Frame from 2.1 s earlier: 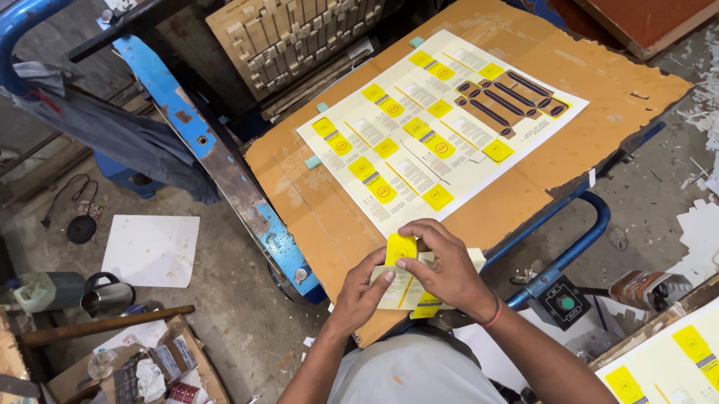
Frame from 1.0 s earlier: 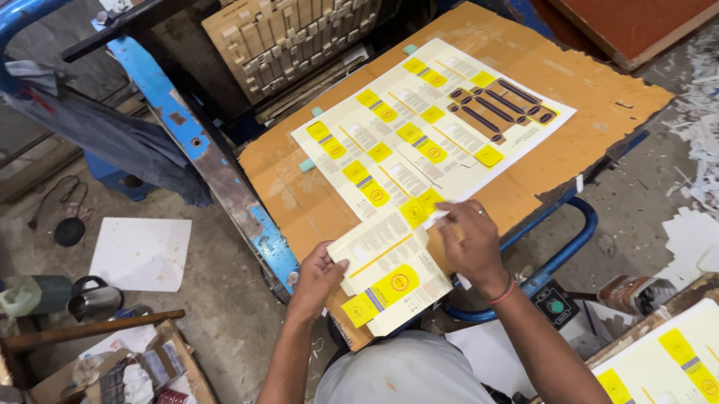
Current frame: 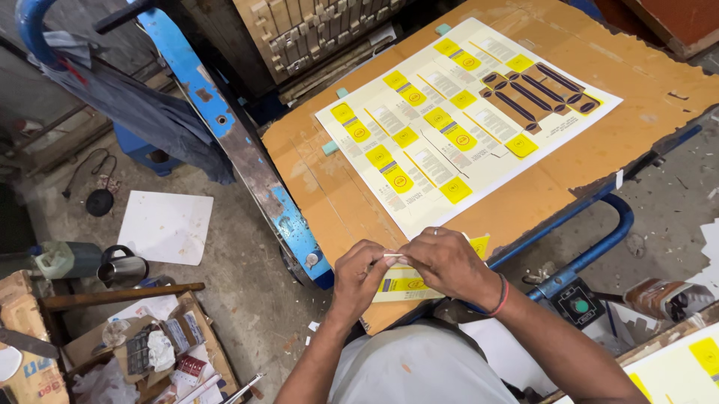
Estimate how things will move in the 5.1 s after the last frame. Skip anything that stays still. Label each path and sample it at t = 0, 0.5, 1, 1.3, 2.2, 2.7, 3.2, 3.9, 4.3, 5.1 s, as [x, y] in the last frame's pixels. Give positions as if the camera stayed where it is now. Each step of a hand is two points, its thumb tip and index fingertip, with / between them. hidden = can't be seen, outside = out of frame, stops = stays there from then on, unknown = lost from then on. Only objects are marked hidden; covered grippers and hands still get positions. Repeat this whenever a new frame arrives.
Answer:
yellow and cream carton blank: [409, 276] [394, 284] [405, 260] [403, 264] [401, 250] [388, 278] [390, 257] [384, 242] [384, 243] [395, 283]
left hand: [392, 259]/[390, 254] [356, 258]/[352, 261] [375, 257]/[375, 250] [388, 266]/[388, 258] [374, 251]/[368, 246] [382, 282]/[363, 261] [353, 250]/[349, 244] [360, 251]/[351, 238] [361, 250]/[350, 237] [376, 258]/[361, 243]
right hand: [409, 261]/[403, 255] [429, 260]/[433, 258] [453, 227]/[450, 197] [401, 268]/[405, 234] [444, 246]/[449, 236] [400, 287]/[406, 282] [429, 256]/[440, 256] [430, 254]/[440, 253] [431, 258]/[444, 255] [403, 270]/[410, 258]

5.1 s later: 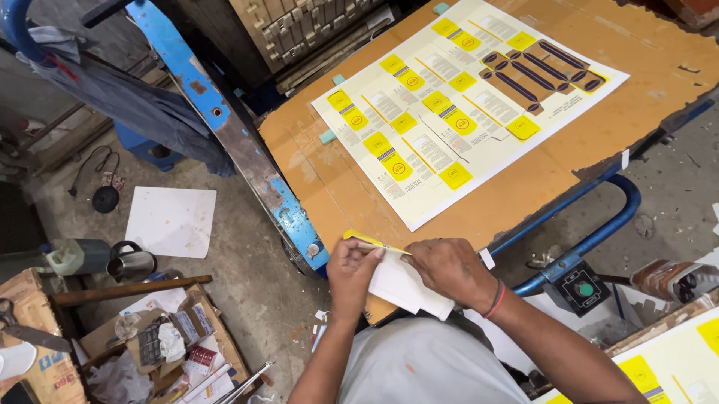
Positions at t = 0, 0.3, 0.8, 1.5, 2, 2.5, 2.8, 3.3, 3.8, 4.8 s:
yellow and cream carton blank: [398, 275] [397, 279] [436, 307] outside hidden hidden hidden hidden hidden hidden
yellow and cream carton blank: [473, 120] [473, 120] [473, 120] [473, 120] [473, 120] [478, 110] [564, 22] [425, 215] [409, 260] [413, 262]
left hand: [378, 250]/[363, 236] [364, 245]/[360, 239] [415, 271]/[415, 250] [462, 253]/[469, 243] [424, 161]/[401, 119] [433, 160]/[408, 123] [430, 155]/[408, 119] [385, 211]/[387, 199] [370, 247]/[360, 225] [373, 252]/[369, 256]
right hand: [406, 261]/[413, 249] [416, 266]/[426, 259] [461, 292]/[462, 271] outside [512, 130]/[527, 111] [502, 102]/[506, 103] [589, 62]/[588, 60] [474, 210]/[481, 185] [418, 240]/[419, 233] [421, 242]/[431, 233]

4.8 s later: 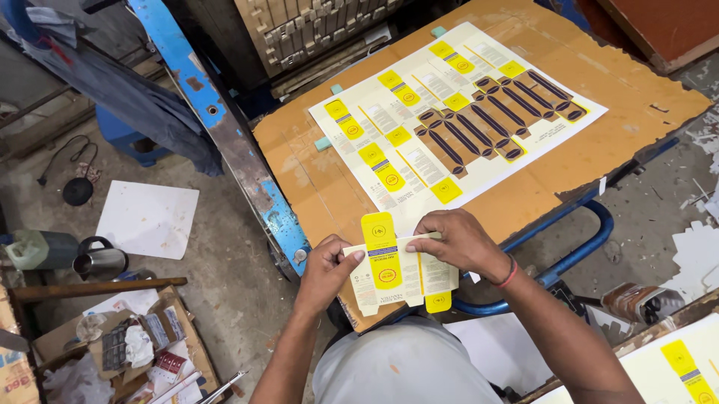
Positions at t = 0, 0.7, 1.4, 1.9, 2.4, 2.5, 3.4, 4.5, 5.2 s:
yellow and cream carton blank: [401, 267] [402, 278] [402, 275] [406, 275] [385, 231] [361, 204] [383, 262] [394, 271] [403, 277]
left hand: [362, 256]/[357, 259] [374, 264]/[369, 261] [391, 268]/[390, 244] [391, 269]/[385, 259] [350, 240]/[340, 235] [322, 231]/[312, 225] [349, 257]/[352, 245] [373, 264]/[372, 248] [380, 262]/[379, 256]
right hand: [410, 248]/[421, 241] [402, 265]/[399, 243] [404, 257]/[397, 225] [403, 261]/[399, 238] [440, 227]/[438, 210] [460, 216]/[455, 204] [430, 250]/[430, 224] [407, 254]/[405, 234] [400, 262]/[406, 253]

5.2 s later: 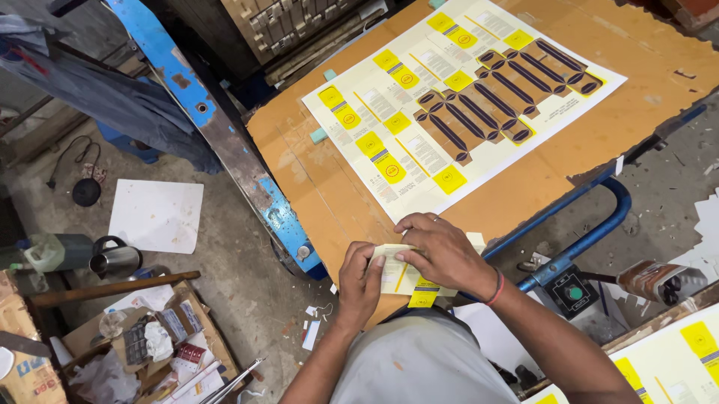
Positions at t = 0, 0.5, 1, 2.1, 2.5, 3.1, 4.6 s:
yellow and cream carton blank: [404, 273] [411, 286] [400, 274] [394, 291] [395, 275] [381, 264] [397, 241]
left hand: [380, 258]/[378, 252] [390, 268]/[390, 252] [369, 263]/[370, 248] [358, 263]/[359, 263] [360, 265]/[359, 256] [381, 268]/[372, 259] [369, 260]/[361, 256]
right hand: [400, 258]/[405, 249] [402, 259]/[400, 240] [439, 237]/[439, 212] [428, 259]/[434, 258] [427, 257]/[433, 249] [394, 266]/[399, 260] [425, 253]/[409, 234]

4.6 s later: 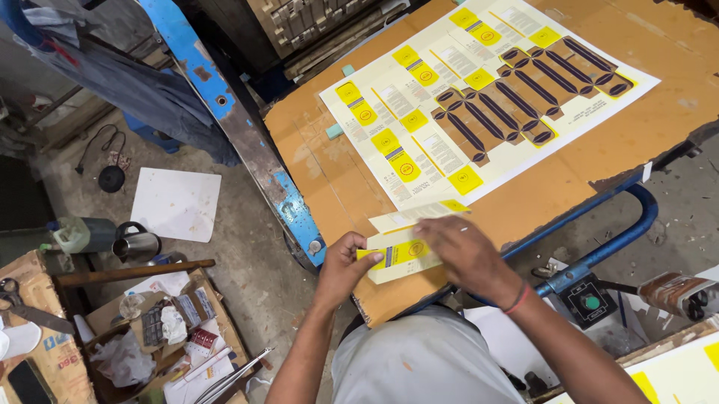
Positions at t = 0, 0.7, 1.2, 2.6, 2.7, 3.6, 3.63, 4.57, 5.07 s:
yellow and cream carton blank: [409, 239] [394, 262] [401, 252] [406, 288] [409, 289] [400, 248] [401, 251] [491, 278] outside
left hand: [380, 256]/[372, 251] [391, 262]/[383, 251] [365, 247]/[359, 243] [389, 255]/[383, 244] [392, 258]/[390, 255] [393, 259]/[392, 234] [394, 261]/[394, 235] [416, 286]/[423, 270] [436, 278]/[442, 271]
right hand: [437, 252]/[422, 233] [405, 265]/[408, 260] [440, 255]/[442, 246] [410, 268]/[423, 264] [404, 264]/[413, 260] [448, 238]/[444, 216] [448, 240]/[438, 221] [531, 285]/[535, 271] outside

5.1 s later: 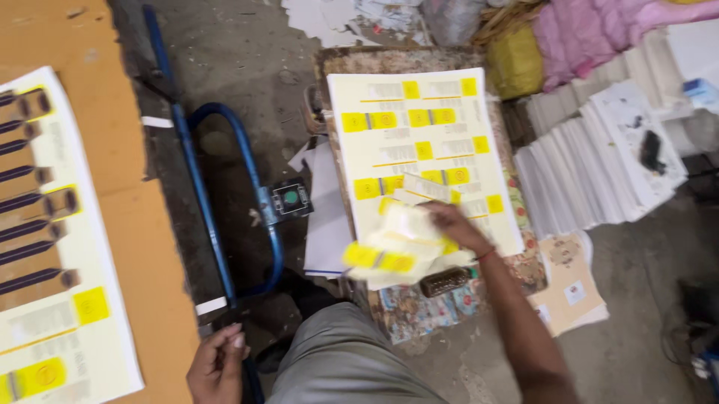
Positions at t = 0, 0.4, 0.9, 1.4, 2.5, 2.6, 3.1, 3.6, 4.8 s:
yellow and cream carton blank: [399, 245] [430, 204] hidden hidden hidden hidden hidden hidden hidden
yellow and cream carton blank: [39, 342] [39, 342] [39, 342] [16, 344] outside outside outside outside outside
left hand: [240, 339]/[237, 328] [226, 347]/[226, 338] outside [29, 370]/[18, 348] outside/[161, 401] outside outside outside outside
right hand: [427, 220]/[415, 209] [355, 187]/[348, 186] [92, 283]/[79, 259] [77, 277]/[85, 271] [137, 378]/[96, 382] [150, 364]/[135, 363] [187, 370]/[147, 374] [181, 402]/[172, 384] outside

